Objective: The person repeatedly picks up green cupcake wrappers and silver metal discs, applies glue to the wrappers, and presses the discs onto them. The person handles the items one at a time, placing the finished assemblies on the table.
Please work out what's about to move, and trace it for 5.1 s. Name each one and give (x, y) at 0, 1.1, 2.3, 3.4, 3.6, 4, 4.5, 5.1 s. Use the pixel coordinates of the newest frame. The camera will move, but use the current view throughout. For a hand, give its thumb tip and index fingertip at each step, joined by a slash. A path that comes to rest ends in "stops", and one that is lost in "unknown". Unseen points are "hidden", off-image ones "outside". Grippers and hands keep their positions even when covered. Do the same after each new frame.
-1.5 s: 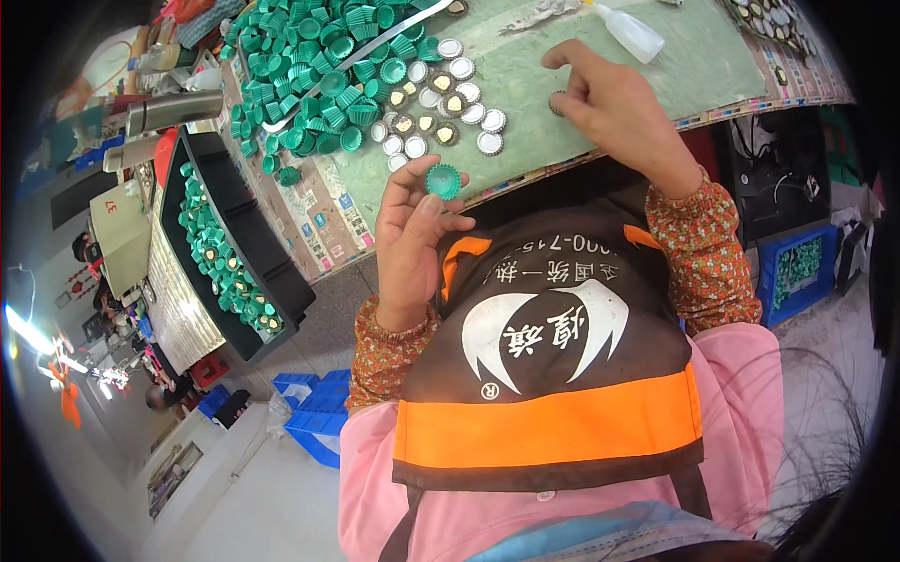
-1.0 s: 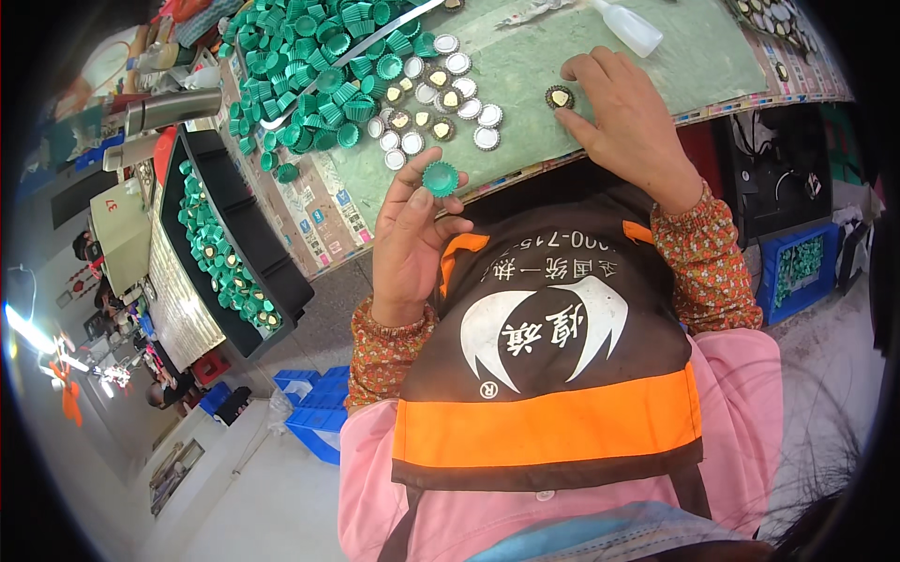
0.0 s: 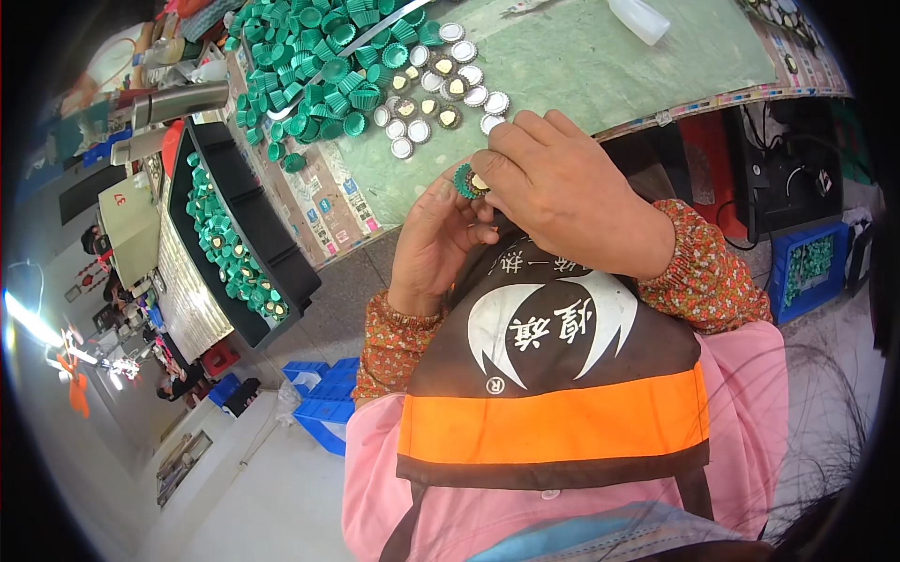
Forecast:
green cupcake wrapper: (276, 150) (276, 150) (276, 150) (276, 150) (275, 153) (274, 159) (273, 167) (393, 149)
left hand: (445, 183)/(478, 161) (470, 191)/(483, 168) (471, 192)/(474, 185) (252, 174)/(248, 162) (270, 155)/(258, 147) (301, 135)/(293, 139) (268, 162)/(269, 155) (375, 167)/(391, 122)
right hand: (505, 199)/(487, 164) (495, 200)/(490, 177) (484, 188)/(494, 193) (630, 495)/(629, 462) (676, 498)/(689, 471) (555, 517)/(602, 441) (767, 520)/(810, 458) (629, 19)/outside

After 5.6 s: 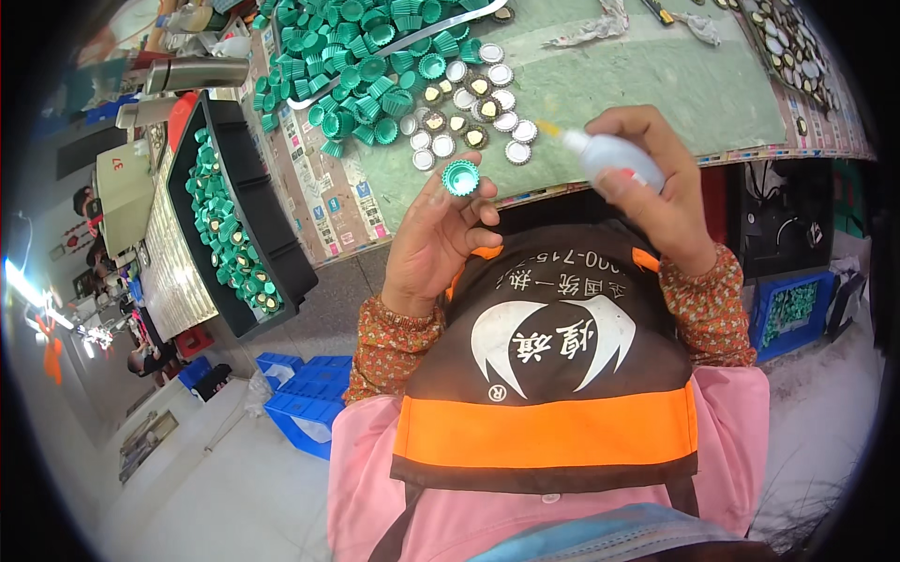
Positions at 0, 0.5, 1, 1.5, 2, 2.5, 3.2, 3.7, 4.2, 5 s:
green cupcake wrapper: (460, 177) (476, 196) (481, 201) (482, 203) (484, 208) (469, 205) (471, 213) (468, 215) (454, 207) (418, 196)
white glue bottle with yellow nozzle: (617, 160) (561, 231) (555, 238) (557, 239) (558, 231) (625, 149) (546, 232) (547, 233) (628, 132) (649, 92)
left hand: (442, 189)/(473, 154) (456, 201)/(484, 164) (463, 207)/(489, 172) (460, 205)/(494, 184) (462, 211)/(496, 190) (463, 223)/(464, 184) (476, 229)/(462, 183) (480, 233)/(457, 185) (469, 220)/(458, 175) (435, 205)/(425, 158)
right hand: (603, 170)/(597, 131) (543, 240)/(549, 214) (535, 246)/(541, 220) (538, 247)/(547, 222) (540, 242)/(551, 216) (604, 155)/(612, 129) (530, 246)/(534, 209) (528, 245)/(541, 215) (613, 136)/(616, 112) (604, 63)/(603, 39)

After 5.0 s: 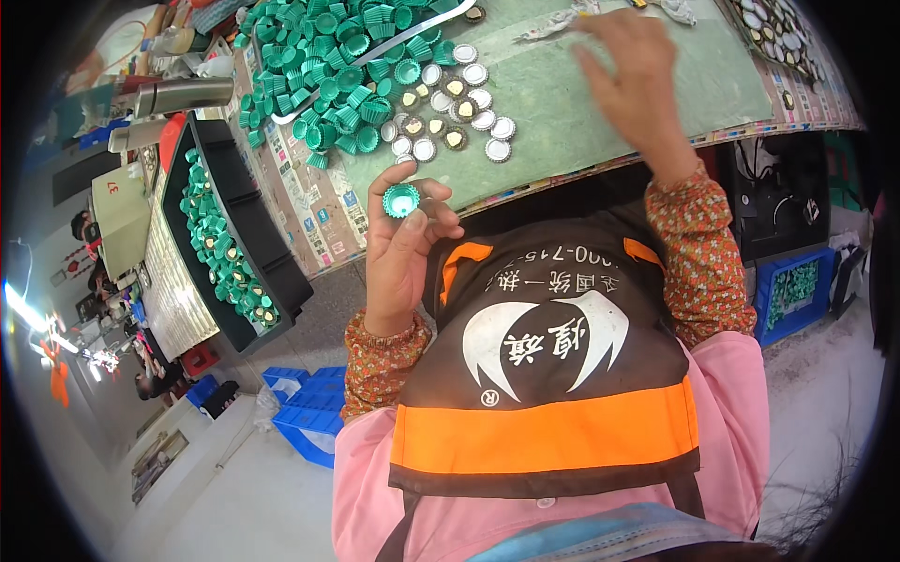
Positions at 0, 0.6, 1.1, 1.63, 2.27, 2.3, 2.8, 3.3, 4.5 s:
green cupcake wrapper: (401, 201) (411, 195) (434, 191) (445, 189) (464, 204) (464, 204) (470, 207) (473, 212) (470, 220)
white glue bottle with yellow nozzle: (625, 74) (636, 48) stops
dark disc with cream center: (465, 108) (516, 84) (566, 115) (550, 125) (474, 207) (474, 207) (479, 210) (481, 214) (474, 224)
left hand: (417, 209)/(405, 163) (394, 201)/(407, 157) (414, 200)/(432, 159) (436, 206)/(444, 160) (458, 218)/(465, 182) (456, 218)/(465, 182) (466, 223)/(474, 185) (471, 227)/(480, 190) (467, 221)/(470, 204)
right hand: (577, 52)/(573, 28) (533, 85)/(522, 75) (586, 112)/(582, 91) (563, 142)/(563, 115) (494, 220)/(495, 200) (494, 220)/(496, 201) (500, 223)/(498, 203) (497, 231)/(496, 206) (478, 218)/(490, 217)

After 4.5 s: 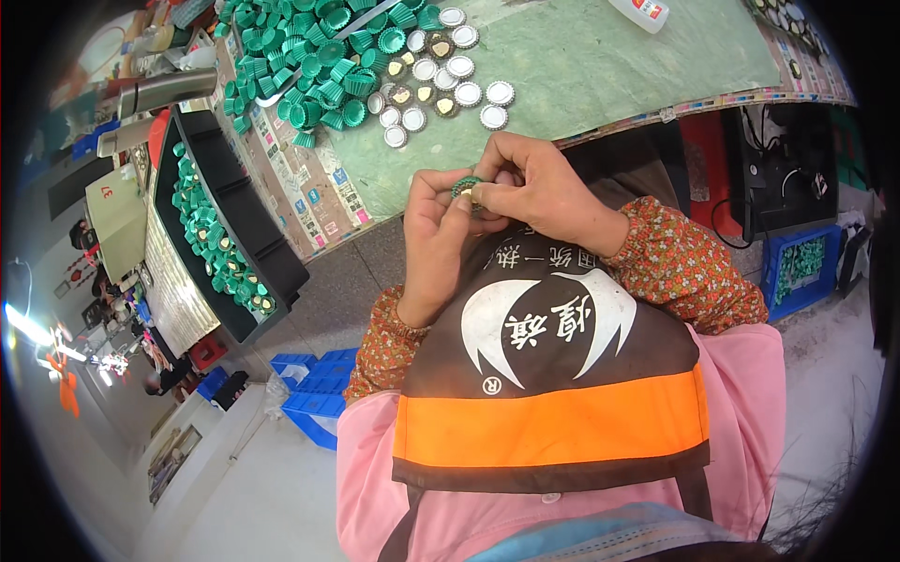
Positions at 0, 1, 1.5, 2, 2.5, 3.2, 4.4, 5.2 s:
white glue bottle with yellow nozzle: (641, 10) (641, 10) outside (491, 130) (495, 146) (548, 207) (539, 213) (575, 137)
green cupcake wrapper: (304, 139) (304, 139) (306, 143) (429, 160) (486, 191) (458, 167) (470, 177) (448, 179)
left hand: (464, 191)/(467, 173) (204, 250)/(203, 216) (313, 153)/(298, 139) (427, 155)/(409, 148) (461, 176)/(477, 166) (438, 175)/(464, 137) (450, 185)/(483, 157) (429, 185)/(451, 163)
right hand: (475, 188)/(489, 186) (638, 4)/outside (630, 8)/outside (465, 166)/(468, 117) (492, 172)/(481, 136) (530, 217)/(526, 175) (519, 217)/(525, 193) (555, 138)/(559, 116)

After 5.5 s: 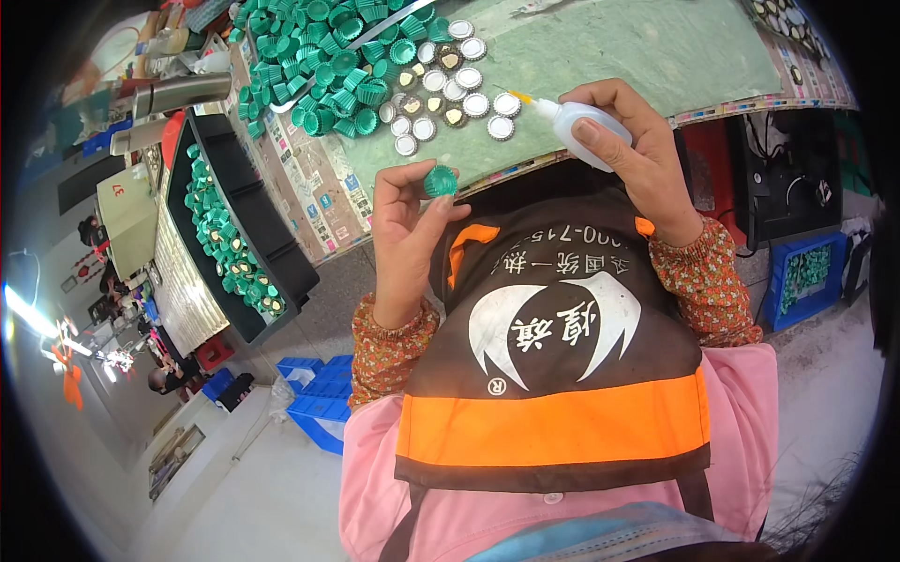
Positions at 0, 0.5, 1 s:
white glue bottle with yellow nozzle: (588, 132) (581, 130) (655, 40)
left hand: (446, 196)/(430, 165) (449, 201)/(421, 172) (431, 200)/(410, 155)
right hand: (578, 127)/(571, 111) (574, 133)/(569, 106) (653, 40)/(649, 19)

